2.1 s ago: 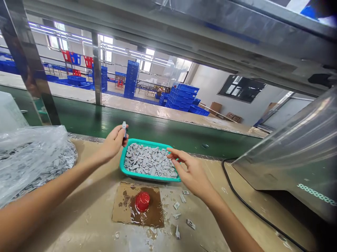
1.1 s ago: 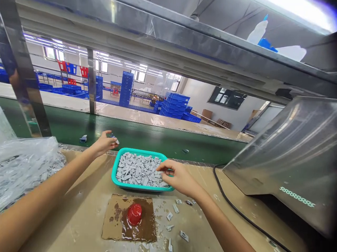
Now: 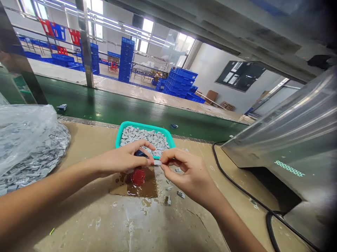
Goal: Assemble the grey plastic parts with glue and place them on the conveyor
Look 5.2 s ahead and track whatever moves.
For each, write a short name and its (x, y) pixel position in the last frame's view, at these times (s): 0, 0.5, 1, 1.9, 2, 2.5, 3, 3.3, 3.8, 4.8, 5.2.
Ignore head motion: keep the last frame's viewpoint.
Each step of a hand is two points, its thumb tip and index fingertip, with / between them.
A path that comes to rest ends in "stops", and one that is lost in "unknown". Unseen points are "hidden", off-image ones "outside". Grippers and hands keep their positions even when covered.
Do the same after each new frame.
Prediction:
blue housing with grey tip: (141, 153) (136, 150) (139, 139) (143, 143) (143, 144) (143, 145) (144, 145) (144, 146) (142, 152) (147, 159) (145, 160)
small grey plastic insert: (157, 162) (154, 188) (154, 188) (156, 187) (156, 188) (156, 188) (156, 187) (155, 187) (158, 181) (162, 156) (149, 161)
left hand: (151, 161)/(154, 153) (141, 163)/(151, 151) (147, 148)/(146, 146) (144, 144)/(149, 140) (144, 144)/(150, 140) (145, 145)/(150, 143) (146, 145)/(150, 144) (147, 145)/(152, 143) (148, 159)/(149, 154) (155, 150)/(156, 158) (152, 150)/(149, 160)
right hand: (165, 166)/(162, 169) (161, 187)/(155, 190) (160, 187)/(155, 192) (163, 187)/(157, 191) (162, 186)/(157, 191) (162, 186)/(157, 190) (162, 186)/(158, 191) (162, 186)/(157, 193) (164, 183)/(159, 184) (170, 161)/(163, 158) (160, 160)/(149, 165)

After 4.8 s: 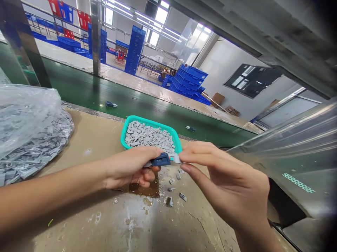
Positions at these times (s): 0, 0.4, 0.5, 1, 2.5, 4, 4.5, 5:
blue housing with grey tip: (159, 160) (156, 161) (155, 161) (146, 125) hidden (46, 89) (46, 89) hidden
blue housing with grey tip: (111, 104) (111, 104) (111, 104) (111, 104) hidden (135, 133) (134, 134) (112, 98)
small grey plastic insert: (177, 159) (160, 162) (159, 162) hidden hidden hidden hidden hidden
small grey plastic insert: hidden hidden hidden hidden (174, 142) (143, 173) (144, 172) (151, 168)
left hand: (166, 150)/(166, 159) (163, 149)/(158, 160) (165, 146)/(159, 160) (153, 123)/(149, 129) unknown
right hand: (185, 165)/(180, 162) (173, 162)/(160, 167) (173, 162)/(159, 167) (184, 141)/(180, 134) (175, 140)/(175, 140) (151, 175)/(145, 176) (151, 176)/(144, 176) (159, 172)/(153, 172)

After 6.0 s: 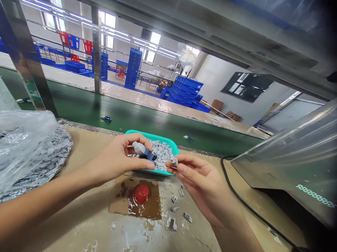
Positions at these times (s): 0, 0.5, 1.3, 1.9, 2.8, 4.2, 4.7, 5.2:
blue housing with grey tip: (144, 151) (137, 141) (143, 149) (151, 158) (148, 153) (147, 142) (151, 161) (152, 177)
small grey plastic insert: (174, 162) (153, 210) (155, 206) (169, 166) (159, 151) hidden hidden hidden
left hand: (157, 164)/(150, 151) (150, 148)/(145, 142) (150, 154)/(152, 148) (159, 171)/(157, 162) (156, 161)/(142, 162) (152, 147)/(147, 148) (158, 168)/(167, 165) (162, 183)/(179, 184)
right hand: (178, 165)/(175, 160) (162, 212)/(155, 215) (161, 208)/(158, 211) (172, 170)/(172, 166) (161, 152)/(158, 151) (154, 142)/(153, 149) (160, 159)/(159, 149) (164, 175)/(168, 156)

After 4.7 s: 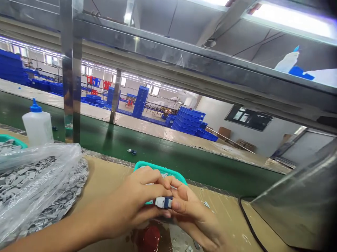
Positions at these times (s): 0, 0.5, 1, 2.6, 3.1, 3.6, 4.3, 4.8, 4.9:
blue housing with grey tip: (163, 202) (165, 218) (138, 142) hidden hidden hidden hidden hidden hidden
blue housing with grey tip: (132, 151) (132, 151) (132, 151) (129, 197) (94, 199) (112, 208) (120, 187) (126, 207) (127, 210)
small grey plastic insert: hidden hidden hidden hidden (171, 209) (172, 239) (168, 246) (166, 243) (166, 244)
left hand: (170, 209)/(176, 207) (174, 225)/(188, 227) (136, 140)/(144, 140) (158, 210)/(147, 198) (110, 200)/(118, 187) (118, 204)/(118, 207) (123, 195)/(128, 179) (130, 216)/(134, 198) (132, 217)/(135, 201)
right hand: (171, 202)/(169, 190) (176, 218)/(177, 198) (165, 163)/(161, 155) unknown

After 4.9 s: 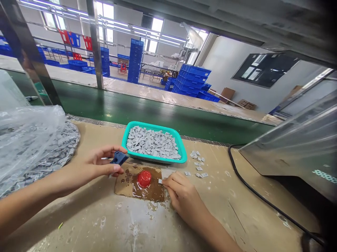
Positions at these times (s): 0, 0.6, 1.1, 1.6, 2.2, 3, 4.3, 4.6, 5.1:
blue housing with grey tip: (119, 159) (143, 187) (138, 186) (132, 166) hidden hidden hidden hidden hidden
blue housing with grey tip: (111, 158) (111, 158) (111, 158) (111, 158) (111, 158) (111, 158) (111, 158) (111, 153) (110, 148)
small grey plastic insert: (161, 181) (156, 181) (138, 184) (136, 159) hidden hidden hidden hidden hidden
small grey plastic insert: hidden hidden hidden hidden hidden (155, 148) (164, 182) (164, 183) (170, 175)
left hand: (123, 163)/(128, 152) (147, 200)/(154, 193) (143, 202)/(155, 189) (138, 159)/(146, 160) (120, 109)/(119, 103) (157, 148)/(150, 144) (115, 141)/(113, 142) (121, 137)/(115, 141) (110, 155)/(112, 147)
right hand: (170, 183)/(162, 188) (165, 176)/(158, 179) (154, 182)/(139, 185) (172, 155)/(163, 141) (165, 148)/(158, 147) (162, 149)/(151, 151) (170, 183)/(166, 187) (173, 184)/(167, 191) (178, 175)/(173, 180)

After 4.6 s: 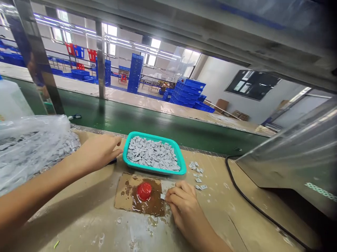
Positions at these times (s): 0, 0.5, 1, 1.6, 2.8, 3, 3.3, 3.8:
blue housing with grey tip: (111, 161) (112, 160) (135, 184) (134, 197) (134, 138) (135, 134) (132, 131) (137, 145)
blue housing with grey tip: (240, 149) (240, 149) (240, 149) (240, 149) (240, 149) (218, 138) (195, 127) (176, 108)
small grey plastic insert: (163, 197) (169, 188) (175, 182) (140, 194) (134, 138) (138, 134) (134, 129) (139, 145)
left hand: (122, 148)/(115, 152) (110, 166)/(112, 157) (128, 195)/(149, 181) (135, 219)/(143, 206) (138, 138)/(140, 135) (139, 135)/(141, 131) (131, 125)/(138, 126) (139, 139)/(142, 143)
right hand: (172, 197)/(166, 205) (177, 188)/(172, 194) (177, 186)/(174, 185) (157, 190)/(141, 199) (210, 151)/(205, 145) (207, 147)/(200, 139) (198, 139)/(194, 136) (169, 128)/(170, 128)

